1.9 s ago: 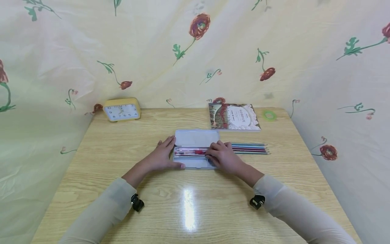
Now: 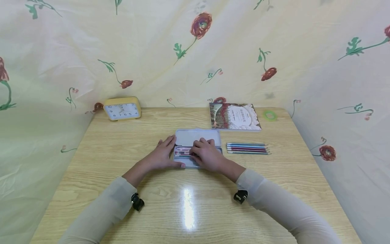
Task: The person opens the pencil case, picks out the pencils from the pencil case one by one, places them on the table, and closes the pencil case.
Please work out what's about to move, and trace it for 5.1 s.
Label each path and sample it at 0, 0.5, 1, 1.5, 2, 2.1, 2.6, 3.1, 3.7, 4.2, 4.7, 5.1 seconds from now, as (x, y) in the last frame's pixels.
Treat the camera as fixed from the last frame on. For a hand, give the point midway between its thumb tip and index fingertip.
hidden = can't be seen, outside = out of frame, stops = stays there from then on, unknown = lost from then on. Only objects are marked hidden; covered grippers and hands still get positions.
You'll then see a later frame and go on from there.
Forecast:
blue striped pencil: (196, 155) (196, 152) (199, 146) (238, 147) (252, 154) stops
right hand: (197, 157) (199, 154) (212, 149) (237, 149) (252, 155) (253, 155) (252, 155) (243, 154) (223, 154) (220, 155) (217, 154) (211, 153)

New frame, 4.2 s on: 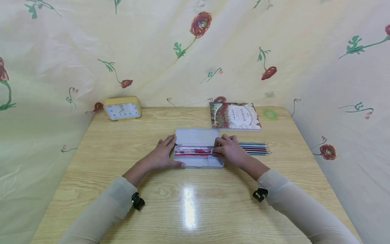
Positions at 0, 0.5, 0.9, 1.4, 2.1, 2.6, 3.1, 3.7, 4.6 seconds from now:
red striped pencil: (197, 155) (197, 153) (197, 151) (197, 149) (217, 147) (243, 151) (251, 156) stops
right hand: (220, 155) (217, 154) (211, 153) (202, 152) (223, 149) (248, 153) (257, 158) (256, 157) (220, 132)

